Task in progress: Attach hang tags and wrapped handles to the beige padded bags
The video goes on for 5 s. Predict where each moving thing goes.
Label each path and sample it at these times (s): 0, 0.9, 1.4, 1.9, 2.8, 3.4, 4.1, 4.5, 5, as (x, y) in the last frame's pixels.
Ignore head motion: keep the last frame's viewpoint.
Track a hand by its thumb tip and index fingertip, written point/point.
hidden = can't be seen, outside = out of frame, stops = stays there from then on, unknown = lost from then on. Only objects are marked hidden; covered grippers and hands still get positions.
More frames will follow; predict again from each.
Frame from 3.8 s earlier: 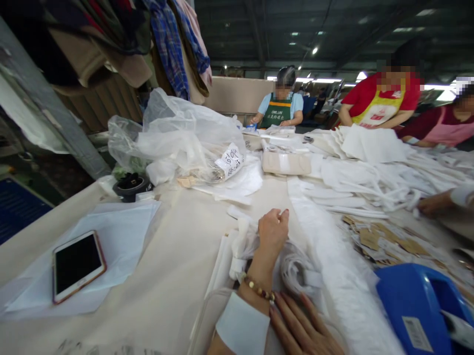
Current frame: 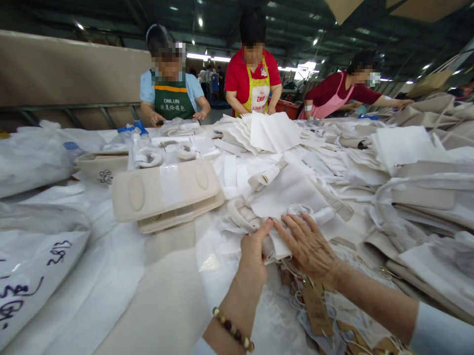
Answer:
beige padded bag with wrapped straps: (289, 202) (255, 318) outside outside outside outside outside outside outside

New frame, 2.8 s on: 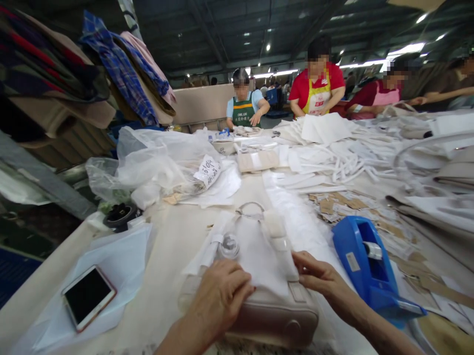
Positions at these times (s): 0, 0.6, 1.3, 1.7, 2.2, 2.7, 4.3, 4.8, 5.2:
left hand: (251, 286)/(249, 288) (245, 263)/(246, 274) (269, 288)/(262, 276) (271, 287)/(260, 281) (277, 321)/(270, 292) (276, 315)/(273, 294) (201, 303)/(206, 266) (203, 313)/(211, 279) (208, 301)/(209, 284)
right hand: (298, 276)/(281, 261) (282, 281)/(277, 280) (288, 264)/(285, 276) (293, 268)/(291, 276) (289, 277)/(291, 284) (285, 269)/(275, 267) (295, 302)/(291, 274) (299, 297)/(295, 273) (293, 290)/(291, 271)

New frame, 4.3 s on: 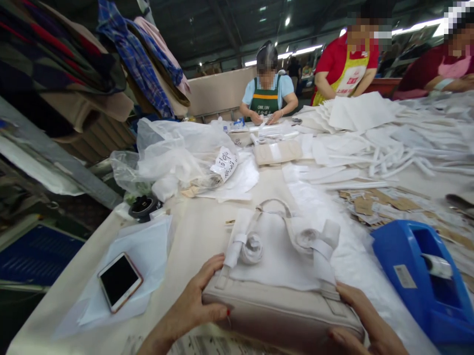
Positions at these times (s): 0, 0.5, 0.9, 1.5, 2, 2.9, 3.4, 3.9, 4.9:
beige padded bag with wrapped straps: (280, 280) (279, 283) (277, 283) (278, 279) (279, 280) (272, 275) (282, 255) (280, 251) (264, 252)
left hand: (227, 314)/(228, 267) (229, 324)/(234, 283) (233, 309)/(232, 288) (242, 273)/(237, 278) (247, 253)/(237, 255) (235, 248)/(225, 236) (273, 213)/(273, 218) (272, 215)/(273, 221) (261, 213)/(264, 219)
right hand: (336, 323)/(328, 288) (339, 317)/(330, 284) (332, 308)/(325, 282) (316, 278)/(316, 281) (309, 268)/(314, 277) (285, 280)/(276, 261) (275, 277)/(277, 259) outside (341, 251)/(330, 242)

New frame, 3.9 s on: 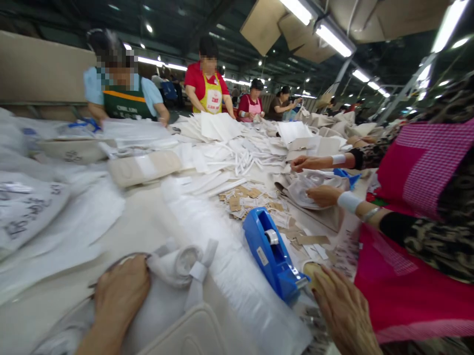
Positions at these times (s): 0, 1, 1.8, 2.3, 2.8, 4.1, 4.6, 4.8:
beige padded bag with wrapped straps: (159, 316) outside outside outside (133, 354) (125, 338) (155, 323) (155, 327)
translucent white wrapping strip: hidden hidden hidden (165, 273) (139, 279) (94, 271) (62, 289) (62, 289)
left hand: (136, 267)/(145, 272) (99, 287)/(118, 286) (37, 310)/(63, 316) (134, 274)/(130, 290) (113, 293)/(118, 316) (127, 313)/(145, 306) (141, 281)/(150, 288) (143, 271)/(148, 278)
right hand: (321, 300)/(310, 285) (221, 265)/(212, 260) (169, 301)/(153, 285) unknown

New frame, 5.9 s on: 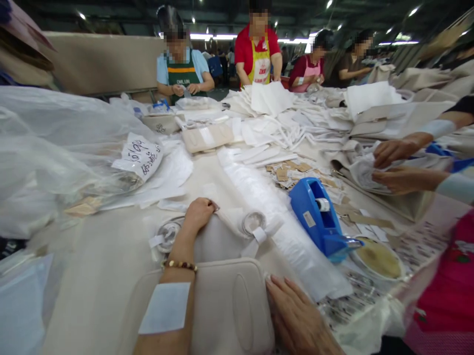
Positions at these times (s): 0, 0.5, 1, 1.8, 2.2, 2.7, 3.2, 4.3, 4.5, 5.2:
beige padded bag with wrapped straps: (211, 276) (203, 256) (207, 253) stops
translucent white wrapping strip: (173, 206) hidden hidden (176, 201) (170, 198) (148, 198) (171, 250) (173, 262) (174, 264) (192, 284)
left hand: (211, 207)/(213, 211) (192, 197)/(189, 199) (190, 202)/(192, 205) (165, 196)/(174, 201) (159, 195)/(168, 197) (122, 197)/(146, 196) (141, 199)/(144, 198) (127, 205)/(134, 201) (130, 203)/(139, 200) (195, 292)/(206, 285)

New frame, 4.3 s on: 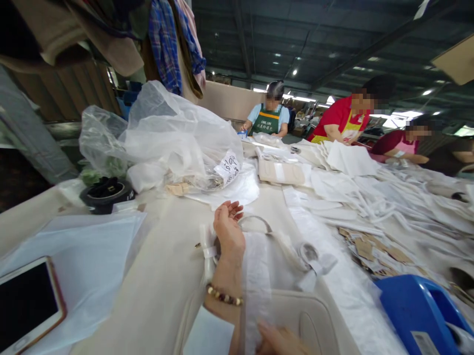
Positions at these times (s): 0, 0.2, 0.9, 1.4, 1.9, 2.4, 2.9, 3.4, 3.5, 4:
translucent white wrapping strip: (263, 293) (263, 296) (268, 333) outside outside outside outside outside outside (262, 316)
left hand: (227, 206)/(229, 204) (231, 206)/(234, 205) (268, 350)/(282, 351) outside/(274, 345) outside/(266, 334) outside/(267, 330) outside/(268, 332) outside/(270, 332) outside/(270, 332) outside

